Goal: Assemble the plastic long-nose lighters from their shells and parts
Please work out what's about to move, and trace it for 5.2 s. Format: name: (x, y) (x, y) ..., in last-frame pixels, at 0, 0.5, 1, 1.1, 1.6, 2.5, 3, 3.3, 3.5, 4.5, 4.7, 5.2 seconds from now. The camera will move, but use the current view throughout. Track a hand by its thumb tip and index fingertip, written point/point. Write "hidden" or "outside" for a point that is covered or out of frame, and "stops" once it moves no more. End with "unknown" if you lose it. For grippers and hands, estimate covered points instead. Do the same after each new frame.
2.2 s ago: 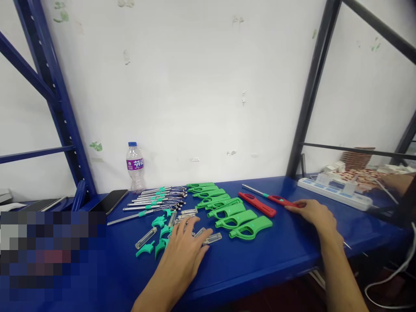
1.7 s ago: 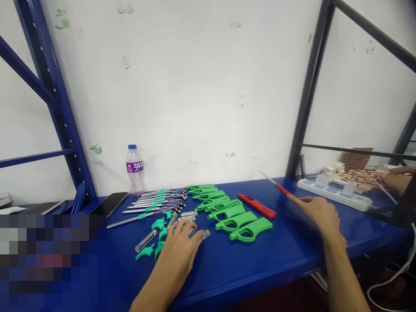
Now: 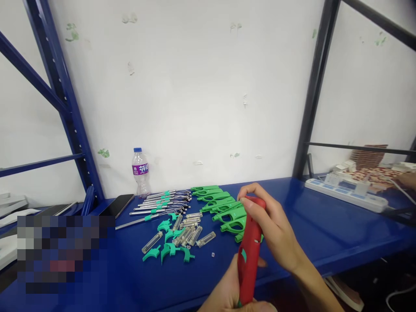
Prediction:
red long-nose lighter: (249, 256) (253, 250) (247, 240) (234, 233) (203, 240) (207, 265) (204, 265) (205, 263) (205, 264) (210, 278) (208, 274) (206, 273)
small red and black screwdriver: hidden hidden hidden hidden hidden (249, 231) (241, 223) (242, 221) (240, 222) (241, 234) (235, 230) (232, 230)
right hand: (243, 197)/(241, 204) (250, 190)/(260, 214) (254, 185)/(242, 195) (248, 186)/(235, 188) (268, 180)/(281, 209) (233, 199)/(255, 233) (231, 195)/(249, 226) (233, 191)/(250, 221) (232, 192)/(248, 222) (220, 210)/(241, 223) (218, 211)/(229, 222) (222, 217)/(219, 222)

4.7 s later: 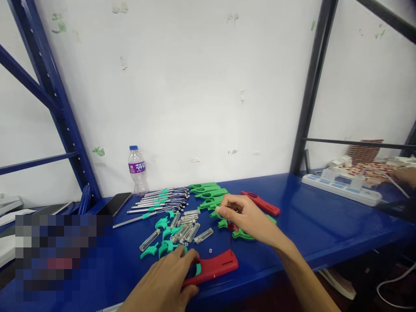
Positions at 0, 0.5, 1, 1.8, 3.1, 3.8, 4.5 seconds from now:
left hand: (188, 289)/(200, 266) (186, 288)/(198, 259) (186, 288)/(200, 260) (186, 288)/(199, 257) (183, 286)/(195, 258) (188, 284)/(201, 261) (189, 283)/(197, 256)
right hand: (214, 208)/(226, 219) (218, 214)/(215, 219) (232, 213)/(229, 222) (230, 208)/(222, 217) (227, 217)/(226, 216) (229, 211)/(229, 221) (224, 210)/(221, 213)

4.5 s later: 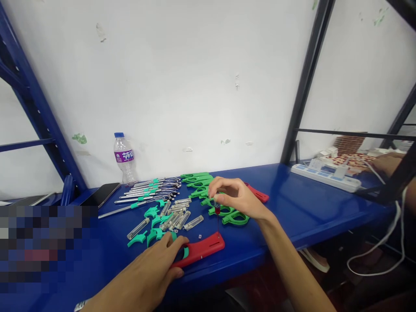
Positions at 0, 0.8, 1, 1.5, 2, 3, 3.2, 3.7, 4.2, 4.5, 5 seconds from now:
small red and black screwdriver: (217, 211) (216, 209) (220, 212) (218, 210) (218, 211) (219, 212) (220, 213) (226, 216) (231, 217) stops
right hand: (212, 196)/(209, 200) (212, 193)/(207, 199) (215, 202)/(216, 204) (213, 195)/(209, 202) (212, 199)/(212, 205) (214, 196)/(205, 204) (211, 206)/(208, 207) (215, 191)/(208, 205) (223, 230)/(219, 233) (222, 232)/(218, 235) (223, 233)/(215, 234)

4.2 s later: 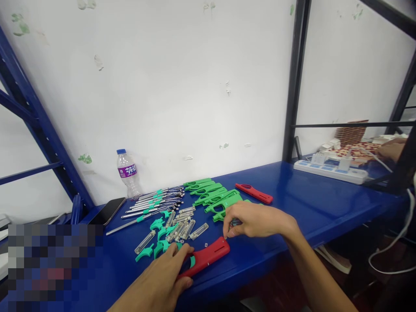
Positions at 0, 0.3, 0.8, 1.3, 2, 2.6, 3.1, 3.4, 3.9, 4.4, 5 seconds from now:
red long-nose lighter: (200, 260) (200, 260) (200, 258) (201, 264) (202, 262) (202, 265) (203, 265) (203, 267) (204, 268) (200, 260) (207, 274)
small red and black screwdriver: (235, 223) (234, 224) (233, 224) (230, 226) (228, 225) (221, 220) (237, 227) (234, 228) hidden hidden hidden
left hand: (187, 279)/(195, 255) (187, 278)/(195, 253) (186, 274)/(194, 250) (184, 283)/(194, 257) (186, 283)/(194, 256) (185, 286)/(196, 261) (184, 287)/(196, 258) (186, 288)/(196, 261) (181, 295)/(196, 262) (186, 281)/(194, 255) (183, 299)/(198, 262)
right hand: (228, 236)/(225, 240) (228, 239)/(223, 242) (228, 240)/(220, 242) (225, 245)/(222, 245) (221, 244)/(222, 245) (211, 239)/(214, 238) (230, 249)/(227, 253) (229, 250)/(226, 252) (223, 253)/(226, 252) (217, 241)/(221, 242) (209, 227)/(211, 231)

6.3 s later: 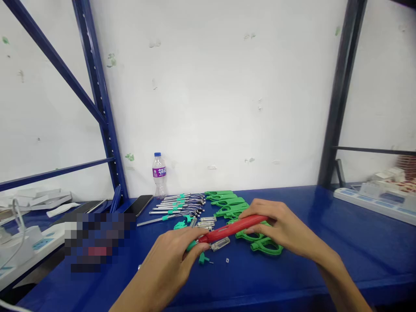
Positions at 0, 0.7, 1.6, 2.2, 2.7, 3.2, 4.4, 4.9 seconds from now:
red long-nose lighter: (220, 232) (222, 225) (217, 226) (218, 242) (216, 253) (217, 256) (225, 269) (226, 269)
red lighter shell cover: hidden hidden (231, 212) (228, 220) (277, 195) (319, 218) stops
clear lighter fuel tank: hidden hidden hidden (240, 233) (234, 256) (237, 260) (243, 263) (242, 259)
left hand: (205, 242)/(212, 234) (201, 229)/(212, 228) (196, 224)/(206, 219) (202, 226)/(198, 205) (198, 222)/(198, 218) (203, 224)/(202, 224) (210, 259)/(209, 266) (207, 254)/(208, 266)
right hand: (243, 226)/(240, 225) (238, 217)/(238, 211) (242, 207)/(231, 208) (239, 218)/(241, 236) (284, 198)/(290, 215) unknown

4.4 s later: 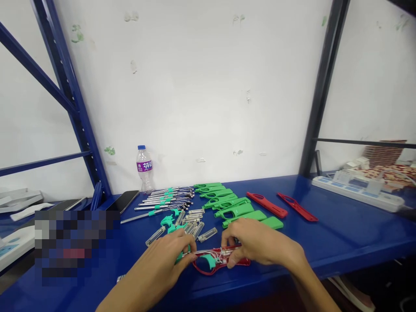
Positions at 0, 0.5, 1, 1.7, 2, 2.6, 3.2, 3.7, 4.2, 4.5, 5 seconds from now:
red long-nose lighter: (211, 260) (212, 260) (214, 261) (231, 269) (238, 277) (227, 264) (230, 266) (228, 264) stops
clear lighter fuel tank: (229, 252) (228, 249) (229, 242) (245, 241) (254, 245) (265, 226) (229, 239) (223, 238) (210, 234) (209, 233) (210, 242)
left hand: (196, 252)/(195, 259) (193, 247)/(195, 258) (194, 247)/(194, 260) (208, 262)/(206, 273) (213, 270)/(211, 280) (204, 253)/(205, 263) (199, 257)/(207, 260) (196, 254)/(204, 256) (190, 239)/(196, 247) (185, 236)/(192, 247) (170, 225)/(173, 235)
right hand: (227, 268)/(227, 256) (227, 260)/(225, 256) (231, 247)/(228, 246) (244, 244)/(244, 244) (252, 245)/(253, 250) (264, 224)/(268, 233) (233, 240)/(230, 241) (224, 245)/(220, 240) (207, 244)/(201, 238) (207, 240)/(201, 236) (209, 240)/(207, 234)

